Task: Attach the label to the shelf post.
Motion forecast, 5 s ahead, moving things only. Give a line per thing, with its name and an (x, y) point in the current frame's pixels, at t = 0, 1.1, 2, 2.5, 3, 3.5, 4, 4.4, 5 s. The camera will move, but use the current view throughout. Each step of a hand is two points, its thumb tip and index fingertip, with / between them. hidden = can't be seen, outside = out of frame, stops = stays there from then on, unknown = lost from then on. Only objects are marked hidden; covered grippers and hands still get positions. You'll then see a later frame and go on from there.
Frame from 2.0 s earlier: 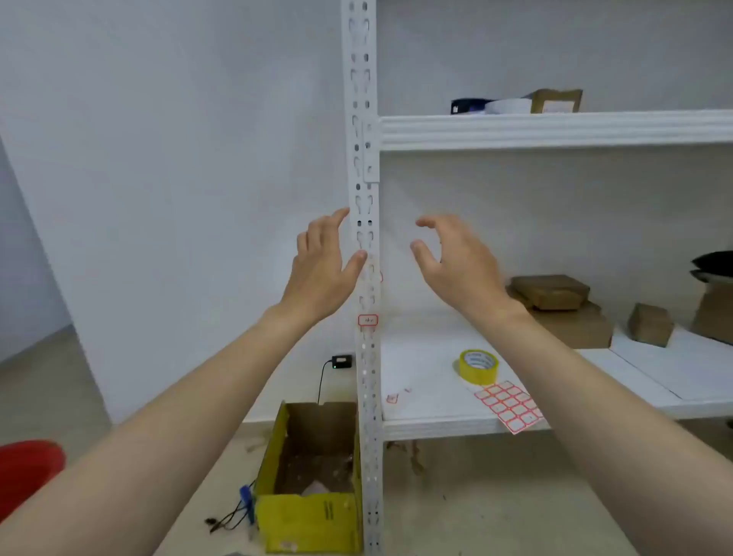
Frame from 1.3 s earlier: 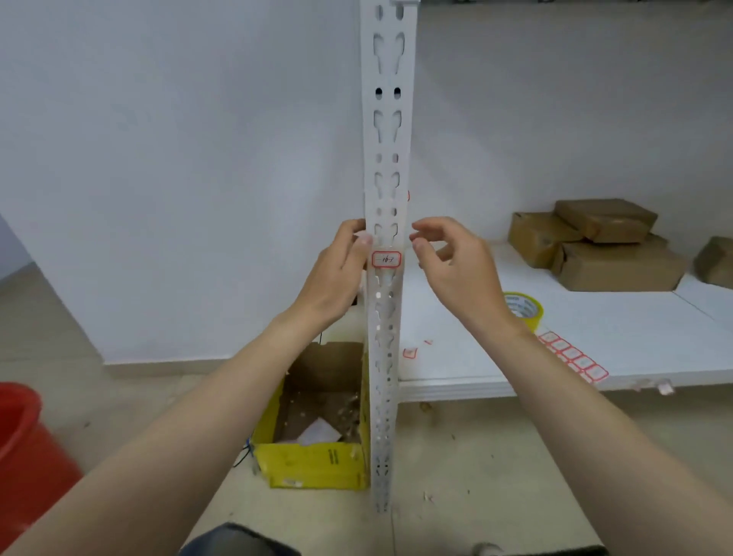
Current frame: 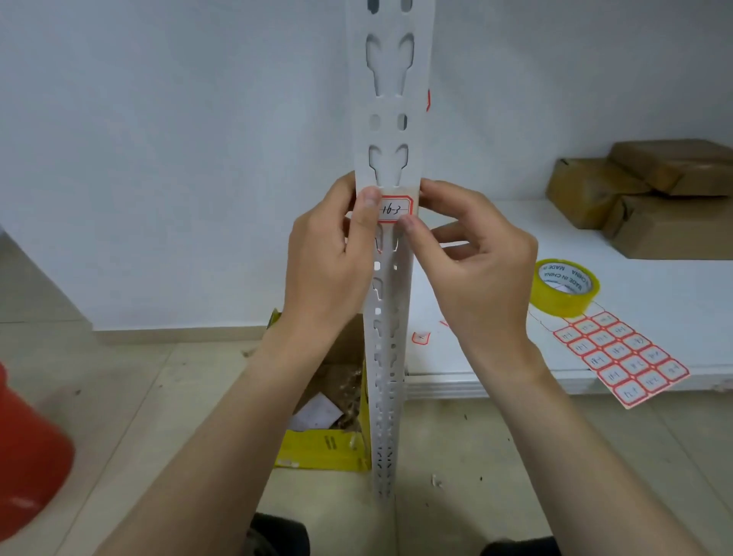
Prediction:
left hand: (368, 185)/(382, 196) (371, 181)/(396, 185) (347, 177)/(384, 201) stops
right hand: (413, 212)/(427, 183) (414, 199)/(414, 190) (416, 200)/(422, 197) (414, 202)/(417, 202) (414, 204)/(417, 202) (414, 203)/(419, 200) (415, 207)/(418, 207) (413, 210)/(415, 211) (412, 214)/(415, 221)

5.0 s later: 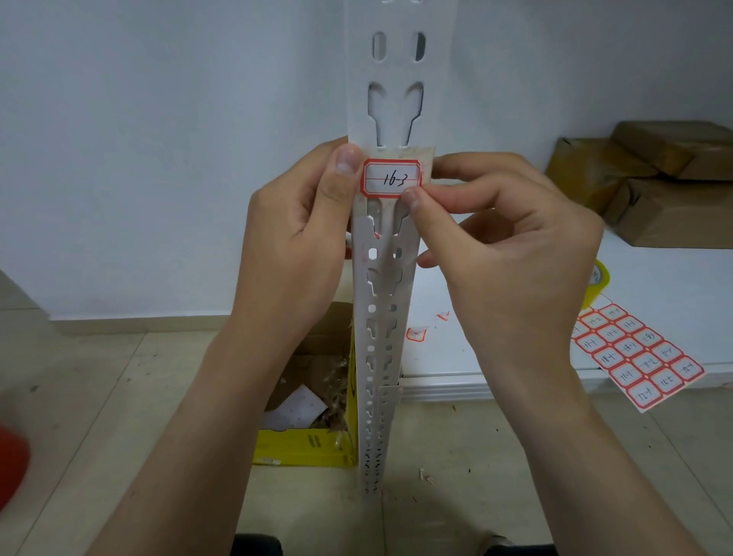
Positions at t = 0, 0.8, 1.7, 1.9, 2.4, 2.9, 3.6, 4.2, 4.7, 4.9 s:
left hand: (335, 135)/(385, 163) (334, 138)/(380, 165) (331, 144)/(379, 168) (334, 145)/(377, 169) (342, 142)/(385, 170) (346, 141)/(388, 171) (342, 145)/(379, 181) (345, 142)/(381, 174) (340, 145)/(374, 186) (342, 143)/(371, 187)
right hand: (419, 188)/(424, 197) (416, 186)/(421, 194) (420, 189)/(427, 206) (415, 197)/(422, 210) (434, 173)/(439, 162) (429, 172)/(432, 158) (434, 174)/(424, 194) (438, 172)/(437, 174) (430, 170)/(429, 176) (434, 161)/(430, 171)

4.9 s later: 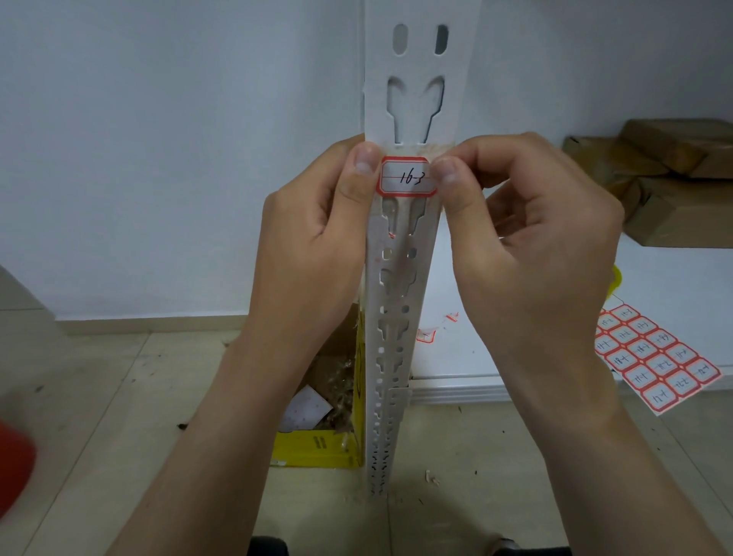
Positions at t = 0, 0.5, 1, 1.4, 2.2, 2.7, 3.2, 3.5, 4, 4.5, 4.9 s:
red-bordered white label marked 16-3: (407, 177) (406, 177) (405, 177) (404, 178) (402, 178) (401, 178) (398, 178) (398, 178) (394, 178) stops
left hand: (357, 141)/(385, 185) (356, 143)/(386, 182) (355, 142)/(389, 184) (356, 141)/(385, 185) (357, 141)/(387, 188) (359, 140)/(390, 190) (363, 137)/(398, 183) (365, 137)/(401, 183) (364, 140)/(396, 189) (359, 137)/(394, 190) (362, 143)/(388, 198)
right hand: (452, 159)/(446, 170) (442, 168)/(441, 173) (438, 172)/(436, 180) (437, 178)/(435, 186) (432, 189)/(433, 201) (428, 190)/(429, 203) (422, 193)/(424, 203) (417, 192)/(422, 204) (415, 196)/(416, 206) (409, 197)/(411, 210) (406, 200)/(411, 214)

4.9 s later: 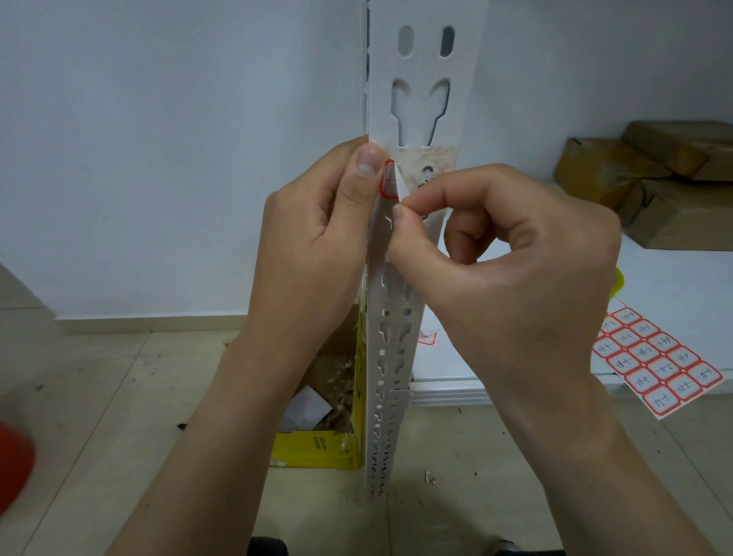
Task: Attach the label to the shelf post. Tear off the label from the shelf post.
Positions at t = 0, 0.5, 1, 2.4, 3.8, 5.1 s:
red-bordered white label marked 16-3: (395, 182) (393, 185) (391, 190) (491, 174) (519, 177) (531, 175)
left hand: (366, 144)/(392, 200) (359, 143)/(392, 202) (349, 140)/(374, 196) (428, 150)/(413, 153) (433, 153)/(431, 144) (445, 149)/(423, 150)
right hand: (411, 202)/(416, 216) (411, 212)/(416, 222) (414, 215)/(423, 226) (520, 179)/(539, 179) (545, 176)/(574, 180) (559, 174)/(588, 181)

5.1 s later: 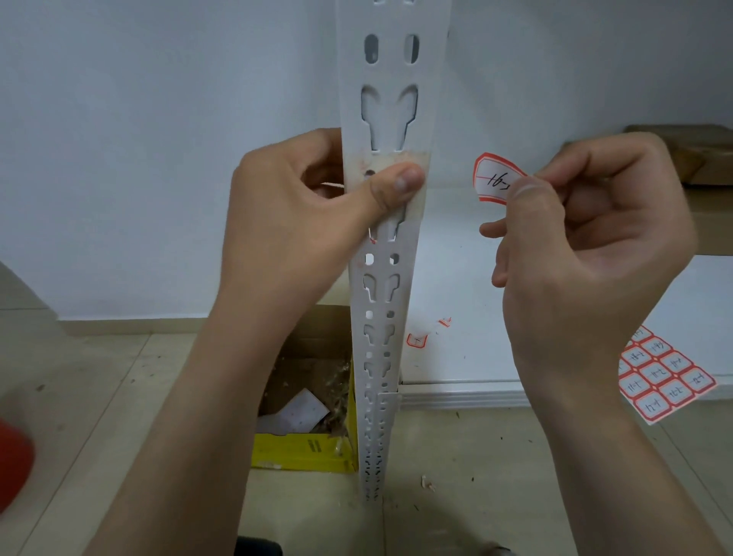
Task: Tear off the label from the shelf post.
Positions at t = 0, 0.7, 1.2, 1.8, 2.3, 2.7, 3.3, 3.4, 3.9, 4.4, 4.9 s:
red-bordered white label marked 16-3: (500, 180) (494, 186) (493, 177) (501, 178) (500, 176) (500, 178) (496, 179) (490, 181) (488, 183) (484, 185) (481, 188)
left hand: (418, 154)/(397, 155) (424, 158)/(380, 171) (408, 164)/(402, 147) (394, 188)/(396, 171) (399, 177)/(399, 164) (395, 187)/(400, 169) (390, 179)/(397, 174) (388, 182)/(397, 180) (397, 172)/(402, 175) (389, 173)/(399, 185) (389, 173)/(392, 188)
right hand: (529, 178)/(553, 186) (527, 183)/(546, 188) (524, 176)/(545, 184) (533, 177)/(555, 185) (532, 175)/(554, 184) (531, 177)/(554, 187) (528, 176)/(550, 183) (523, 181)/(544, 189) (521, 181)/(542, 189) (514, 179)/(536, 190) (514, 183)/(534, 193)

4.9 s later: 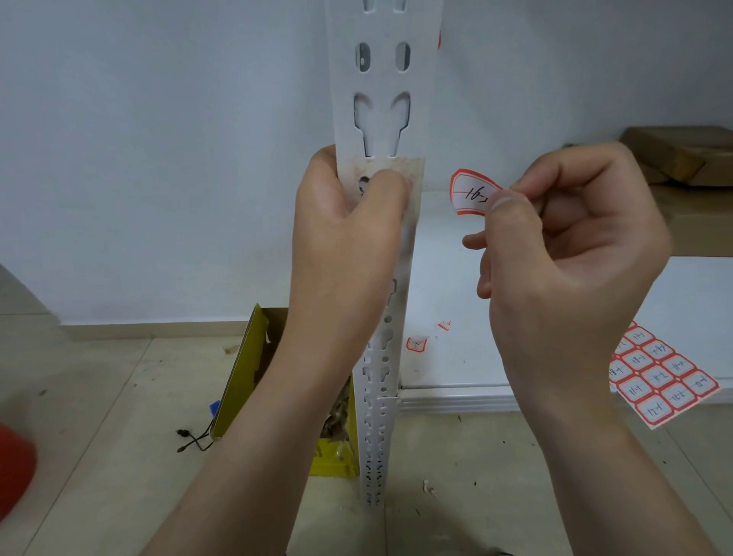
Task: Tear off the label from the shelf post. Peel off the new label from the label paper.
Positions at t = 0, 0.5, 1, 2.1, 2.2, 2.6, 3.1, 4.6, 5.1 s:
red-bordered white label marked 16-3: (475, 194) (471, 194) (469, 191) (472, 241) (480, 274) (512, 379) (506, 371) hidden (489, 372)
left hand: (385, 178)/(387, 194) (383, 189)/(384, 201) (379, 185)/(384, 162) (306, 179)/(349, 164) (291, 191)/(336, 176) (382, 312)/(411, 338) (471, 326)/(490, 365) (575, 358)/(591, 393) (646, 395)/(645, 419)
right hand: (508, 189)/(527, 199) (501, 188)/(523, 197) (500, 187)/(519, 194) (493, 236)/(510, 247) (498, 267)/(517, 279) (503, 366)/(534, 377) (499, 367)/(517, 367) (619, 353)/(618, 340) (647, 374)/(631, 367)

